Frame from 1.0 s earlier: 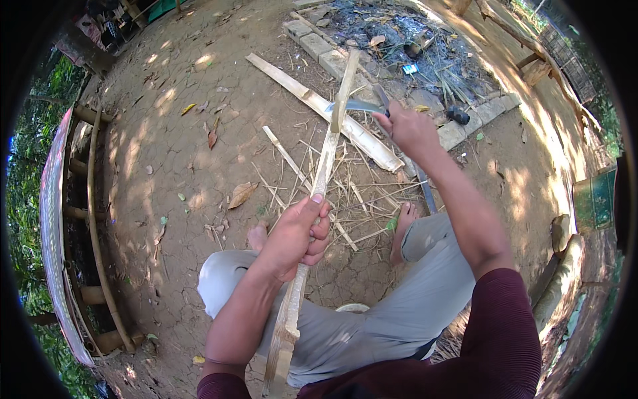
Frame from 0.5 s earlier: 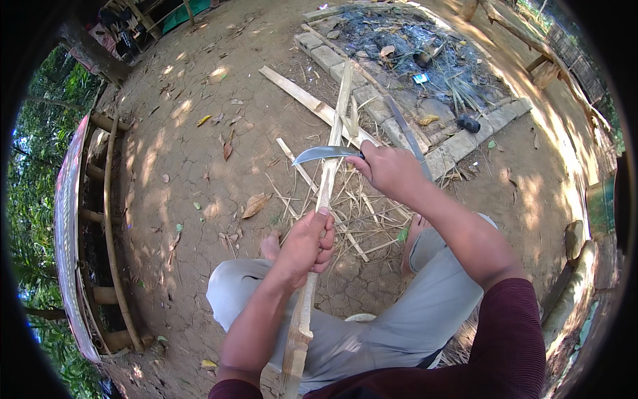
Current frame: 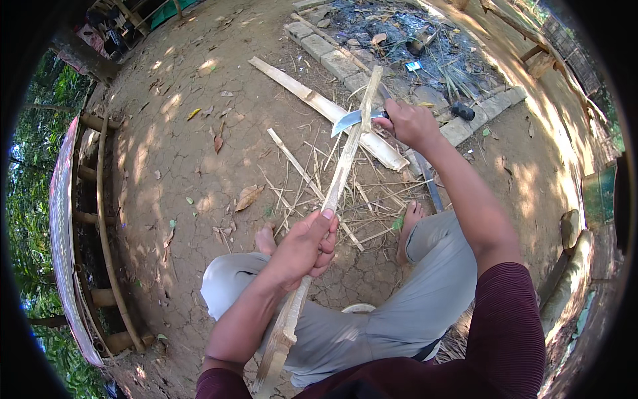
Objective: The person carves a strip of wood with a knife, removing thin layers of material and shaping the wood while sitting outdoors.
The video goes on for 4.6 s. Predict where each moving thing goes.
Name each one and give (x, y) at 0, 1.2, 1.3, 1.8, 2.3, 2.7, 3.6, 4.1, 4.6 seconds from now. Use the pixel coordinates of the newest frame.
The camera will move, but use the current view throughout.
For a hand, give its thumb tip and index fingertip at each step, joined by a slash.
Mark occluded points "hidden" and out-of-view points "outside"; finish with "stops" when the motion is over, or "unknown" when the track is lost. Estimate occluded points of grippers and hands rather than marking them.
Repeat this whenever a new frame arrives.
long carved wooden strip: (331, 201) (324, 202) (317, 210) (324, 252) (365, 300) (408, 325) (440, 263) (395, 253) (340, 225)
knife with curved steel blade: (358, 117) (337, 151) (339, 142) (353, 179) (398, 256) (420, 253) (384, 228) (373, 234) (342, 224)
left hand: (330, 217)/(331, 238) (326, 213)/(330, 232) (321, 221)/(324, 239) (326, 260)/(328, 277) (363, 320)/(351, 308) (449, 293)/(449, 278) (452, 368)/(457, 297) (375, 295)/(380, 270) (299, 230)/(298, 231)
right hand: (376, 122)/(394, 116) (350, 156)/(368, 148) (350, 152)/(368, 144) (367, 184)/(380, 189) (410, 272)/(405, 266) (431, 270)/(426, 265) (393, 247)/(391, 243) (383, 258)/(384, 249) (350, 247)/(355, 237)

